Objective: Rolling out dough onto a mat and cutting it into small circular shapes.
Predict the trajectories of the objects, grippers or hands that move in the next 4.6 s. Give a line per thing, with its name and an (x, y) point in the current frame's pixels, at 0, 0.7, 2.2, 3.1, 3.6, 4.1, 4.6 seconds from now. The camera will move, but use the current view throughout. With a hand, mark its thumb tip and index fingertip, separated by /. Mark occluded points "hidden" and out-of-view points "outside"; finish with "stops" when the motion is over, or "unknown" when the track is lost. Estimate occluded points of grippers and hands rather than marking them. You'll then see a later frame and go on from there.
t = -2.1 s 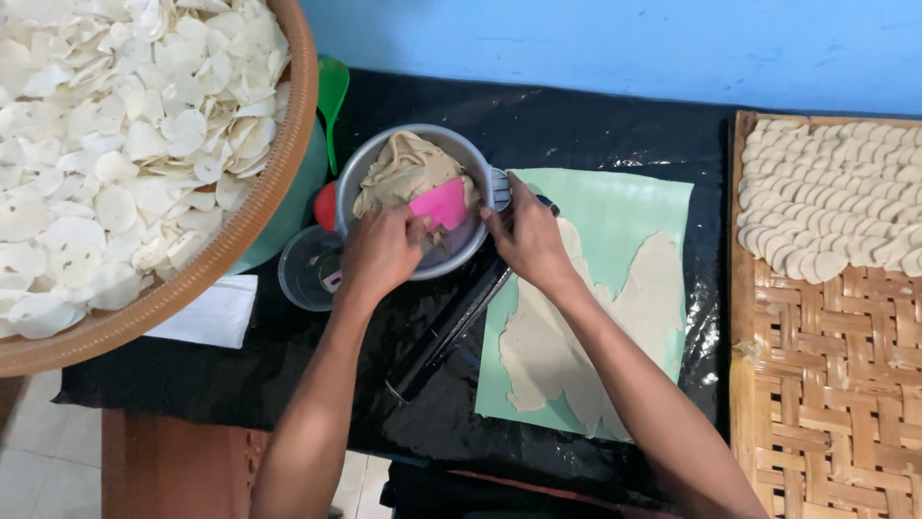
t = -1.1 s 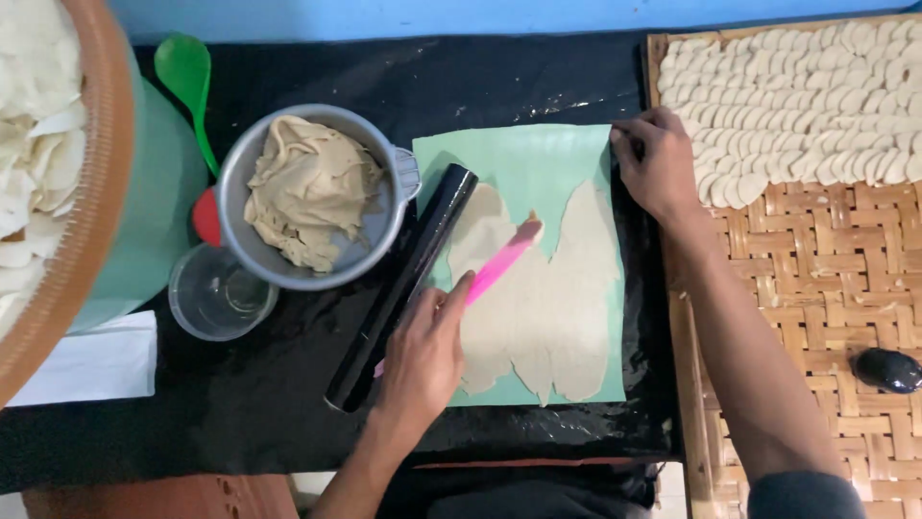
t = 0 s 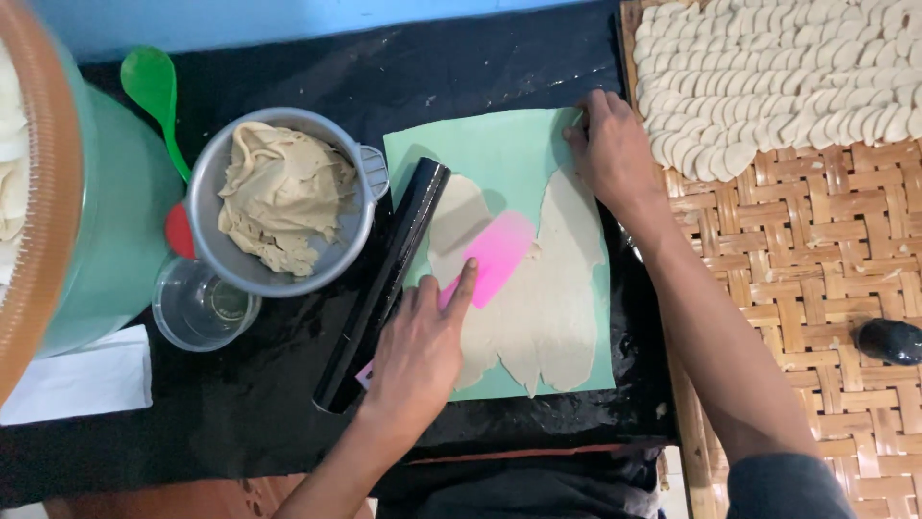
pink spatula: (475, 278) (277, 215) (257, 218) stops
black rolling pin: (380, 283) (380, 283) (486, 288) (496, 294) (497, 270) (503, 291) (498, 235)
small lump of dough: (508, 241) (480, 261) (480, 261) hidden hidden hidden hidden
left hand: (443, 328)/(469, 261) (270, 264)/(246, 212) (459, 310)/(469, 269) (490, 321)/(464, 256) (499, 253)/(458, 202) (486, 314)/(460, 261) (488, 199)/(449, 149)
right hand: (568, 131)/(580, 107) (568, 133)/(581, 108) (547, 277)/(545, 236) (546, 299)/(563, 239) (539, 240)/(550, 184) (536, 300)/(551, 242) (521, 180)/(526, 127)

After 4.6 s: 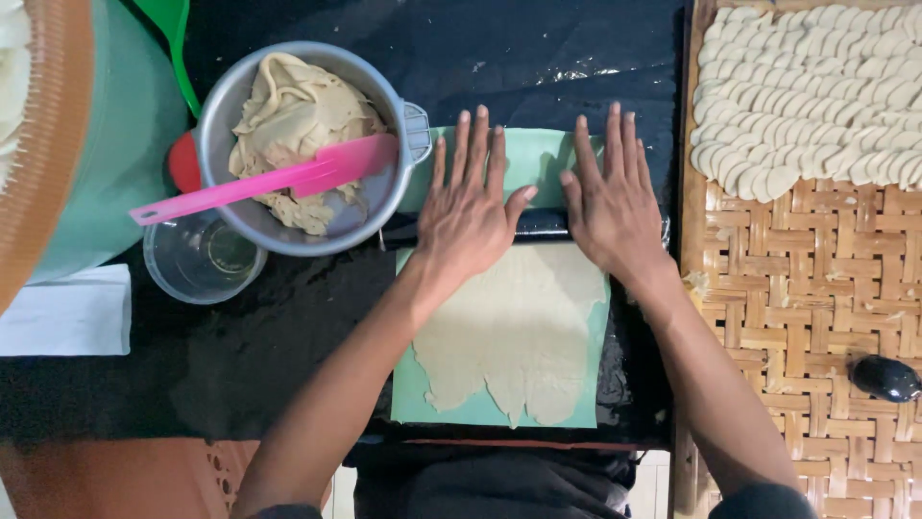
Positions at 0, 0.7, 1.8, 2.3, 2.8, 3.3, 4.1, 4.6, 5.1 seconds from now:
black rolling pin: (524, 226) (545, 242) (551, 236) (548, 254) (556, 200) (563, 182) (539, 248) (546, 189) (537, 251)
left hand: (529, 190)/(495, 128) (506, 270)/(501, 220) (544, 208)/(517, 146) (506, 272)/(507, 222) (545, 164)/(517, 101) (530, 208)/(529, 157) (508, 300)/(501, 253) (542, 176)/(519, 115) (514, 303)/(507, 240)
right hand: (567, 175)/(582, 119) (605, 186)/(619, 141) (596, 185)/(627, 134) (573, 264)/(602, 212) (584, 150)/(610, 107) (624, 104)/(624, 94) (570, 291)/(596, 234) (580, 158)/(601, 109) (570, 293)/(599, 232)

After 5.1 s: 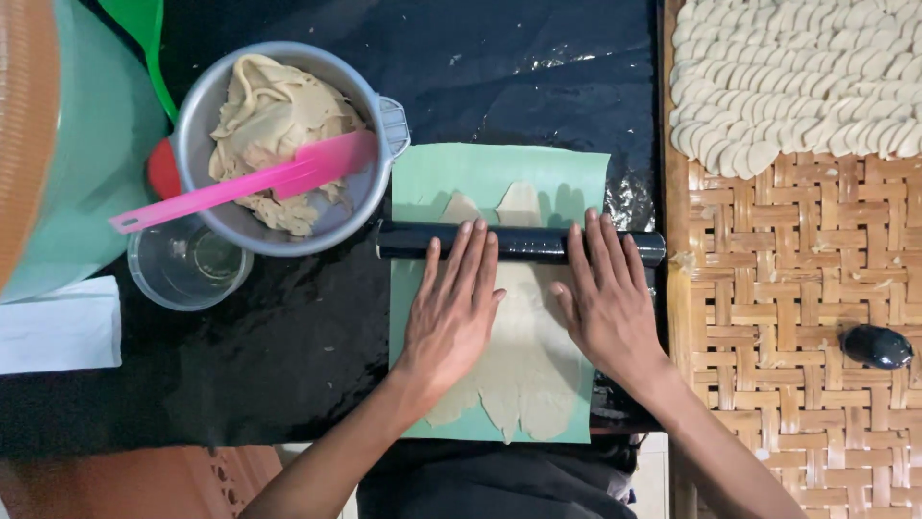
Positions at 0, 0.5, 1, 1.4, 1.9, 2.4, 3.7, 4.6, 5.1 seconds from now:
pink spatula: (267, 179) (267, 179) (267, 179) (267, 179) (267, 179) (267, 179) (284, 150) (322, 132) (316, 174)
black rolling pin: (520, 244) (519, 215) (513, 283) (512, 321) (513, 284) (515, 259) (520, 236) stops
left hand: (502, 297)/(490, 235) (505, 233)/(484, 184) (493, 320)/(481, 286) (486, 352)/(493, 309) (523, 290)/(493, 225) (533, 232)/(503, 166) (282, 179)/(272, 160) (319, 143)/(319, 153) (304, 167)/(299, 182)
right hand: (556, 282)/(578, 221) (551, 216)/(574, 157) (568, 312)/(592, 256) (562, 340)/(585, 304) (553, 273)/(578, 218) (557, 218)/(576, 163) (408, 164)/(413, 117) (372, 154)/(398, 88) (401, 178)/(426, 109)

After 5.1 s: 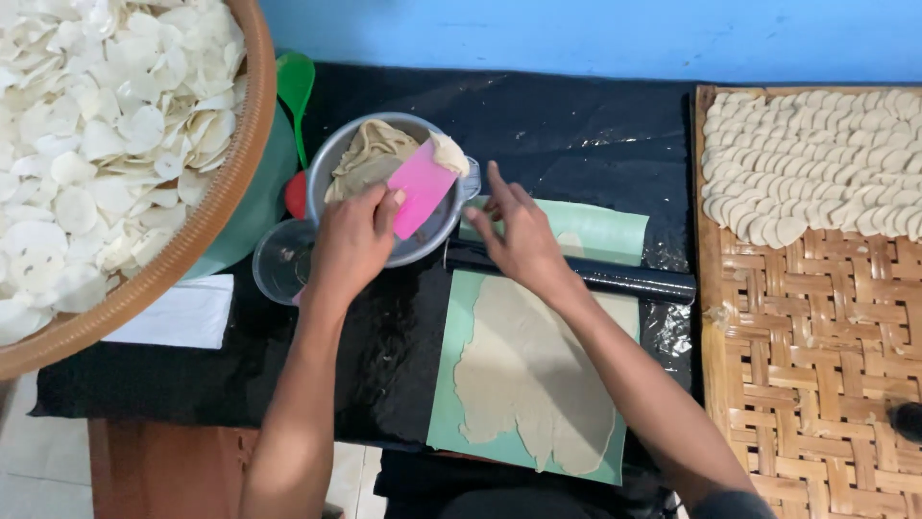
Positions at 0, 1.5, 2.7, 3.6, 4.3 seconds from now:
pink spatula: (411, 198) (529, 268) (362, 212) stops
black rolling pin: (572, 272) (559, 220) (580, 223) (579, 250) (579, 265)
small lump of dough: (449, 154) (591, 270) (586, 262) hidden hidden
left hand: (400, 193)/(391, 206) (492, 287)/(545, 261) (440, 241)/(436, 204) (574, 228)/(560, 179) (579, 262)/(559, 205)
right hand: (471, 213)/(498, 161) (607, 190)/(624, 152) (638, 258)/(654, 213) (631, 226)/(653, 183) (622, 258)/(645, 213)

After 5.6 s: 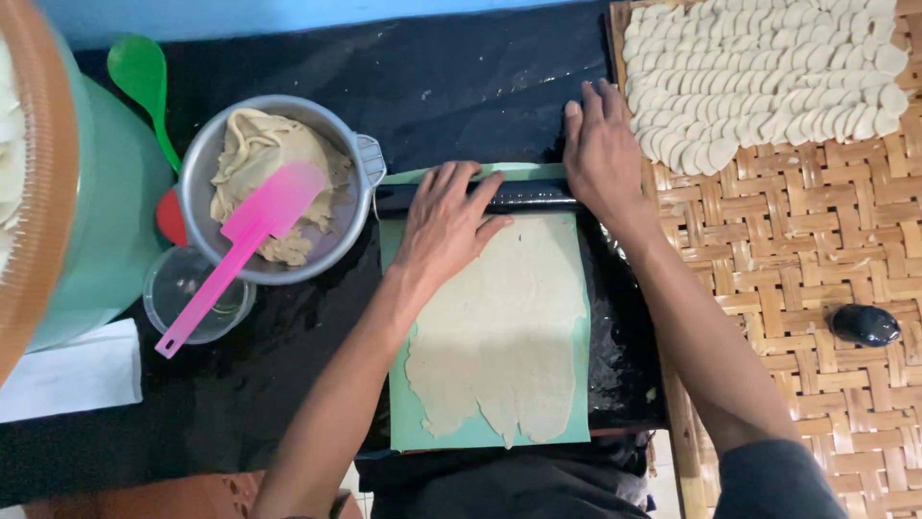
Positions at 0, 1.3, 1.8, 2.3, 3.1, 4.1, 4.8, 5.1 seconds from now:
pink spatula: (254, 235) (254, 235) (254, 235) (254, 235) (254, 235) (245, 222) (283, 206) (263, 203)
black rolling pin: (507, 196) (500, 178) (500, 187) (501, 232) (498, 268) (507, 286) stops
left hand: (507, 214)/(491, 164) (495, 207)/(481, 150) (489, 213)/(485, 157) (499, 270)/(487, 216) (498, 293)/(488, 250) (290, 237)/(244, 213) (277, 231)/(285, 237) (291, 183)/(300, 187)
right hand: (571, 110)/(586, 85) (559, 156)/(569, 107) (566, 163)/(574, 124) (570, 261)/(588, 209) (586, 206)/(601, 159) (531, 220)/(539, 186) (389, 162)/(404, 111) (372, 182)/(393, 145)

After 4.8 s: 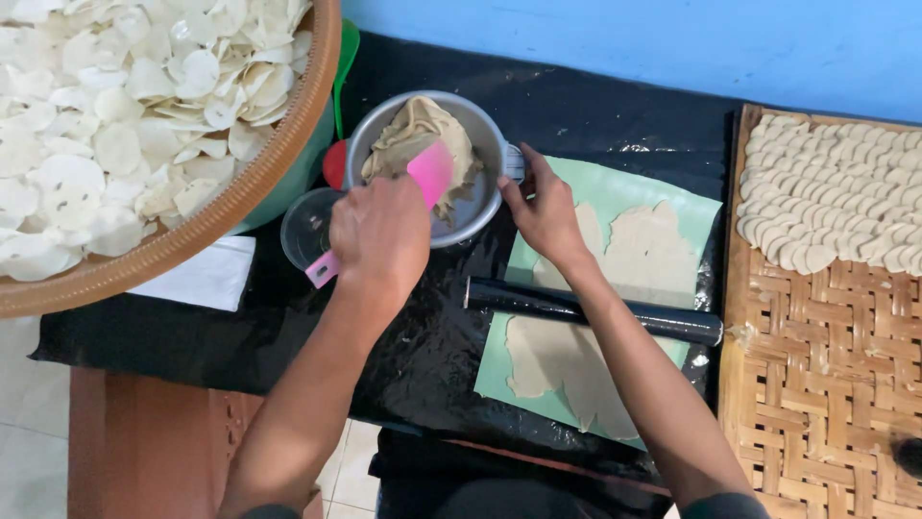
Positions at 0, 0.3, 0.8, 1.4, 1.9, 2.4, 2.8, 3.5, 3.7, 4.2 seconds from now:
pink spatula: (418, 185) (397, 179) (424, 159) (432, 174) (443, 213) (541, 239) (533, 240) (445, 193) (413, 191) (389, 179)
black rolling pin: (594, 310) (594, 310) (594, 310) (594, 310) (594, 310) (590, 312) (593, 315) (594, 316) (591, 323) (570, 289)
small lump of dough: hidden hidden hidden hidden (498, 161) (617, 221) (606, 228) stops
left hand: (402, 204)/(403, 212) (423, 169)/(427, 175) (414, 161)/(411, 170) (443, 168)/(419, 170) (436, 210)/(425, 216) (511, 257)/(561, 225) (514, 255)/(558, 231) (444, 230)/(461, 180) (417, 221)/(426, 176) (539, 310)/(569, 273)
right hand: (504, 178)/(527, 142) (484, 190)/(509, 165) (459, 199)/(499, 143) (462, 198)/(496, 141) (521, 281)/(549, 228) (582, 341)/(602, 291) (585, 344)/(602, 291) (613, 351)/(622, 299) (646, 359)/(644, 310) (638, 323)/(636, 272)

